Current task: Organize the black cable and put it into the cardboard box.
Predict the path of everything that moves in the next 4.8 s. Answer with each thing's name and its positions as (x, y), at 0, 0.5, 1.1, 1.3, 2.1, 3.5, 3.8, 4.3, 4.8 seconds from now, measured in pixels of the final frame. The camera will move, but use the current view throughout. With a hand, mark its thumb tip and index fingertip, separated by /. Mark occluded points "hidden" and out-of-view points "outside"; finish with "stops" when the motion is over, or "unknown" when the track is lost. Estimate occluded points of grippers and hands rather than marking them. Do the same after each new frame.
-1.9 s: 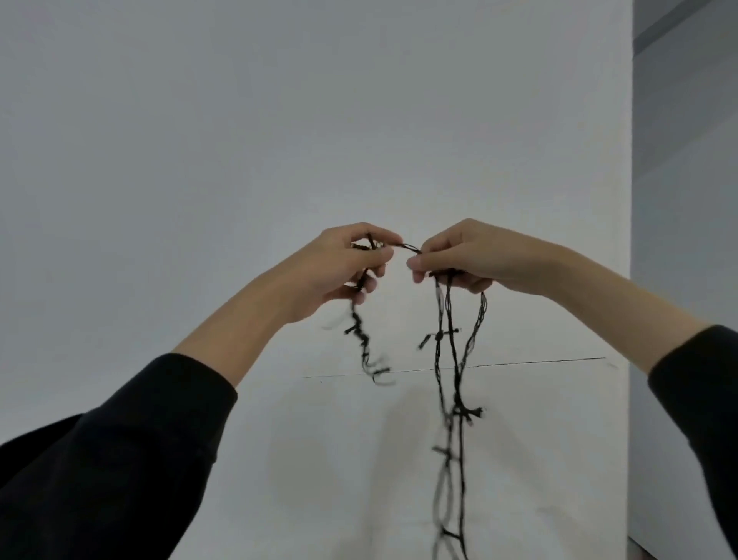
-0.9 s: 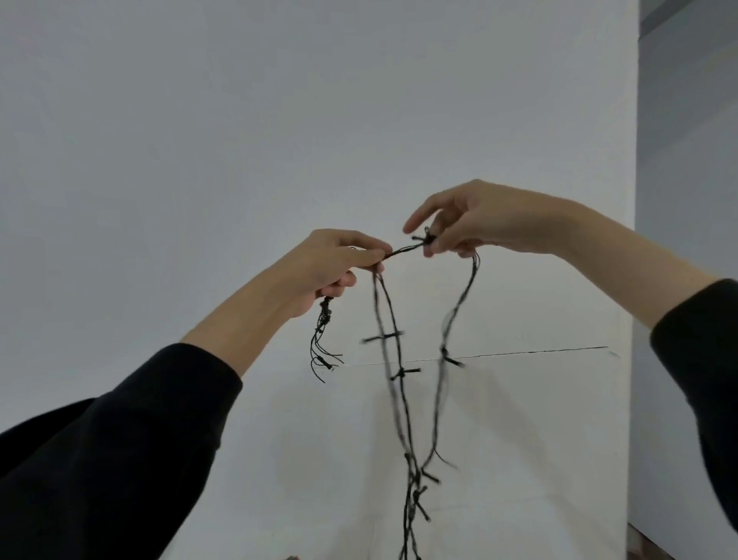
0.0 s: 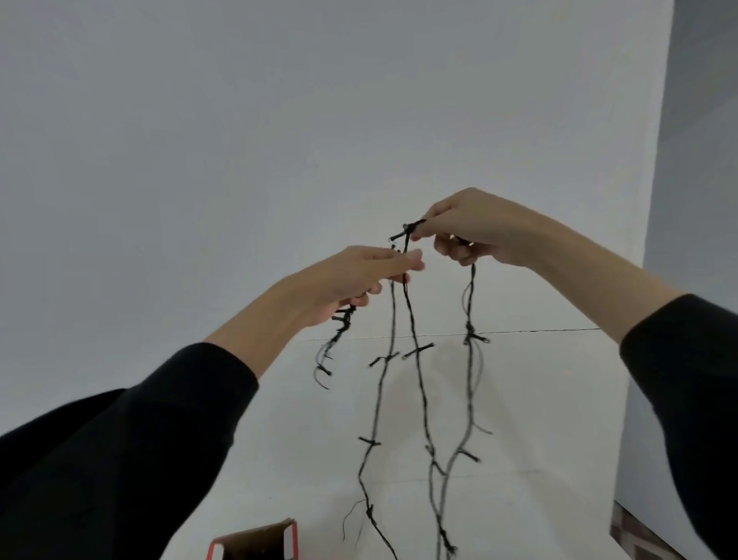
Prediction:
black string-light cable: (415, 352) (315, 331) (445, 361) (418, 371) (401, 375) (369, 378) (393, 377) (389, 378) (398, 361)
left hand: (418, 257)/(418, 276) (297, 233)/(307, 244) (427, 231)/(450, 280) (412, 301)/(415, 326) (417, 302)/(410, 314) (383, 303)/(387, 315) (417, 272)/(418, 278) (412, 287)/(406, 294) (401, 292)/(405, 302)
right hand: (417, 235)/(417, 242) (501, 302)/(493, 311) (432, 211)/(430, 200) (501, 198)/(509, 180) (442, 254)/(439, 263) (506, 227)/(495, 236) (418, 292)/(410, 272) (424, 245)/(428, 255) (465, 210)/(468, 220)

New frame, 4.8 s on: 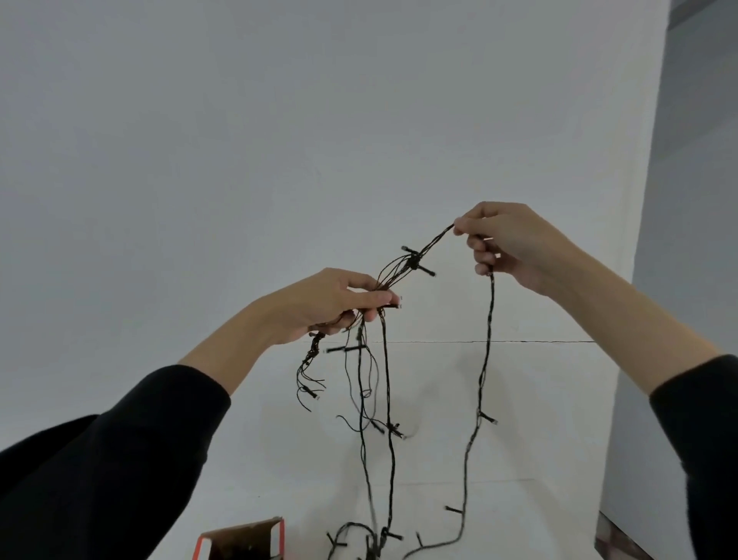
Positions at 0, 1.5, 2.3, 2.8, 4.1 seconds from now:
black string-light cable: (386, 364) (361, 373) (376, 385) (386, 393) (360, 347)
left hand: (392, 298)/(396, 308) (377, 347)/(367, 364) (368, 289)/(389, 340) (391, 293)/(396, 320) (243, 274)/(260, 277)
right hand: (456, 223)/(458, 233) (423, 318)/(424, 329) (383, 289)/(382, 302) (387, 319)/(389, 310) (463, 312)/(475, 329)

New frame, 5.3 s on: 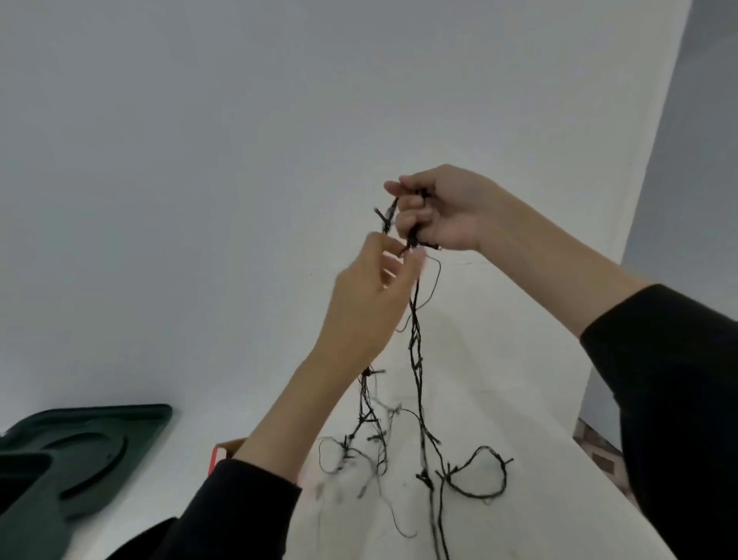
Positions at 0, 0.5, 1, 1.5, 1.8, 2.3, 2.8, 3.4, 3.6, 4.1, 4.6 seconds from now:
black string-light cable: (415, 346) (473, 364) (496, 421) (421, 463) (420, 448) (425, 437) (420, 352) (400, 334) (375, 335) (343, 270) (361, 269)
left hand: (419, 244)/(409, 253) (356, 408)/(358, 417) (236, 347)/(240, 354) (156, 321)/(126, 353) (168, 297)/(161, 311) (135, 290)/(119, 306) (311, 321)/(310, 334) (399, 204)/(393, 205) (369, 204)/(382, 217) (370, 183)/(384, 200) (374, 202)/(386, 216)
right hand: (397, 183)/(389, 188) (497, 170)/(481, 175) (562, 273)/(547, 279) (592, 412)/(584, 402) (585, 429)/(576, 420) (561, 394)/(552, 384) (429, 198)/(423, 209) (404, 122)/(383, 127) (415, 114)/(396, 115) (424, 16)/(416, 14) outside

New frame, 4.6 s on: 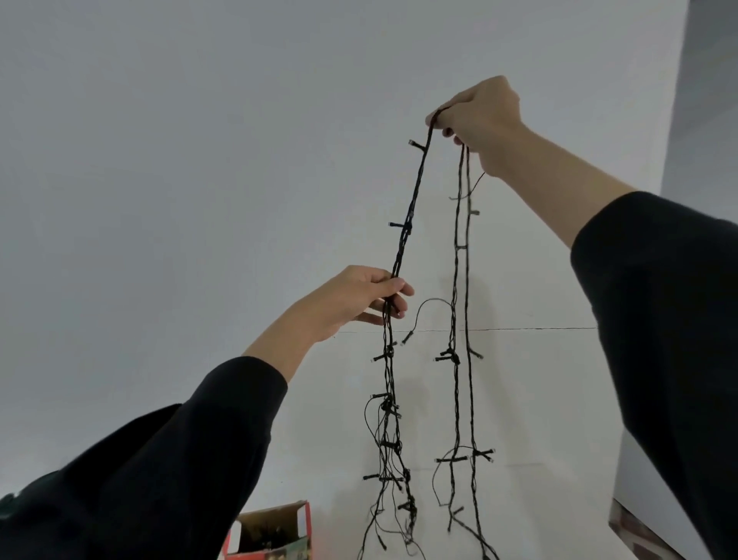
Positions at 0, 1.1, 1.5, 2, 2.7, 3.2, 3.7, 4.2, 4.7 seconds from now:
black string-light cable: (390, 341) (364, 334) (300, 288) (367, 380) (376, 363) (377, 377) (409, 390) (408, 486) outside
left hand: (403, 282)/(413, 294) (393, 341)/(394, 352) (355, 237)/(364, 231) (391, 264)/(404, 256) (379, 240)/(392, 229) (418, 268)/(428, 257) (335, 315)/(338, 299) (390, 396)/(368, 371) (443, 528)/(444, 531)
right hand: (428, 121)/(434, 121) (507, 180)/(508, 190) (511, 305)/(513, 309) (424, 343)/(427, 308) (351, 510)/(345, 455) (344, 357)/(424, 290) (414, 407)/(407, 431) (416, 419)/(406, 420) (409, 482)/(383, 484)

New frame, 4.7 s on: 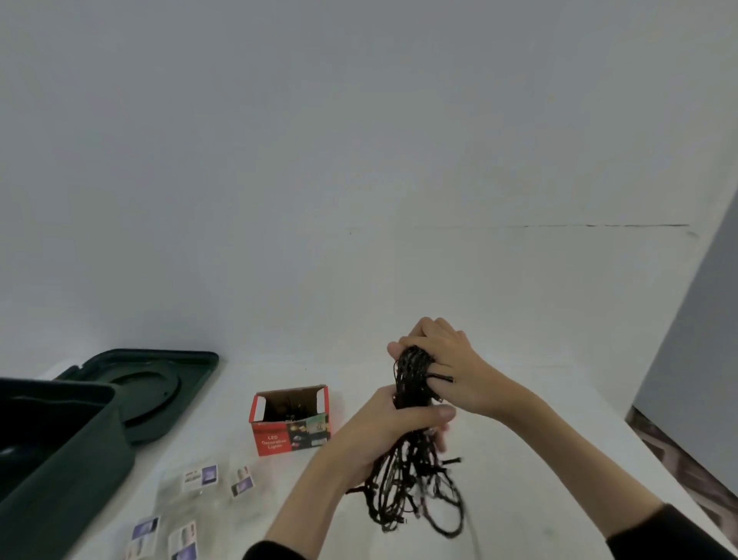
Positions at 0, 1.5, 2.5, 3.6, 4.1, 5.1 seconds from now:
black string-light cable: (413, 445) (248, 335) (332, 359) (326, 402) (323, 398) (321, 391)
red cardboard box: (291, 420) (291, 420) (354, 433) (337, 424) (341, 428) (343, 416)
left hand: (455, 413)/(455, 415) (255, 320)/(259, 323) (361, 362)/(364, 368) (330, 381)/(343, 376) (353, 447)/(350, 451) (317, 376)/(332, 370)
right hand: (422, 369)/(394, 370) (292, 399)/(294, 376) (383, 423)/(379, 401) (358, 425)/(354, 433) (360, 431)/(361, 445) (375, 399)/(370, 369)

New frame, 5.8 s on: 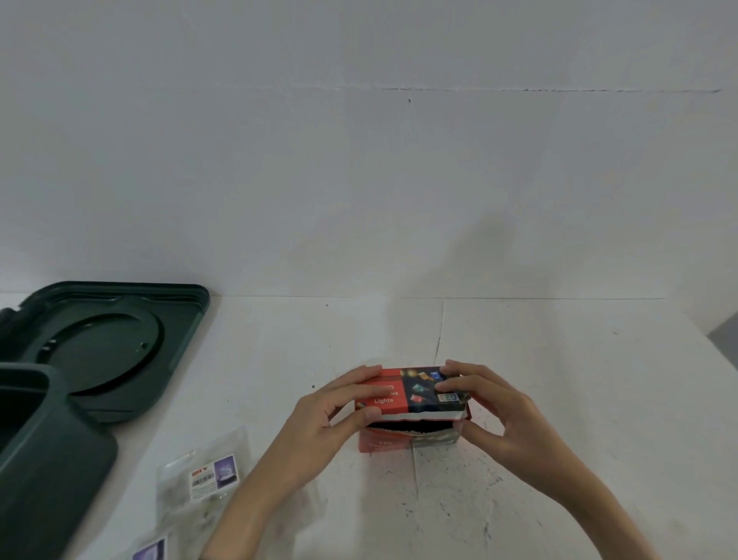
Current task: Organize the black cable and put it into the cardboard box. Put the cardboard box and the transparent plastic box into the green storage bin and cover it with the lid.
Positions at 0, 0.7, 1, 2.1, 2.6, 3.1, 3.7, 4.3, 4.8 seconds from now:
red cardboard box: (412, 408) (390, 392) (306, 371) hidden (300, 375) (274, 279) (502, 339) (521, 360) (492, 397)
green storage bin: (44, 456) (44, 456) (44, 456) (317, 294) (506, 360) (479, 371) stops
left hand: (381, 411)/(396, 388) (366, 417)/(364, 368) (164, 387)/(147, 351) (195, 442)/(216, 454) (286, 407)/(303, 304) (273, 307)/(277, 224) (421, 324)/(405, 252) (404, 322)/(393, 282) (196, 389)/(204, 362)
right hand: (451, 420)/(437, 391) (409, 415)/(413, 395) (327, 395)/(330, 382) (390, 401)/(386, 395) (481, 475)/(485, 442) (396, 453)/(383, 356) (492, 343)/(491, 282) (489, 381)/(505, 332) (247, 443)/(225, 398)

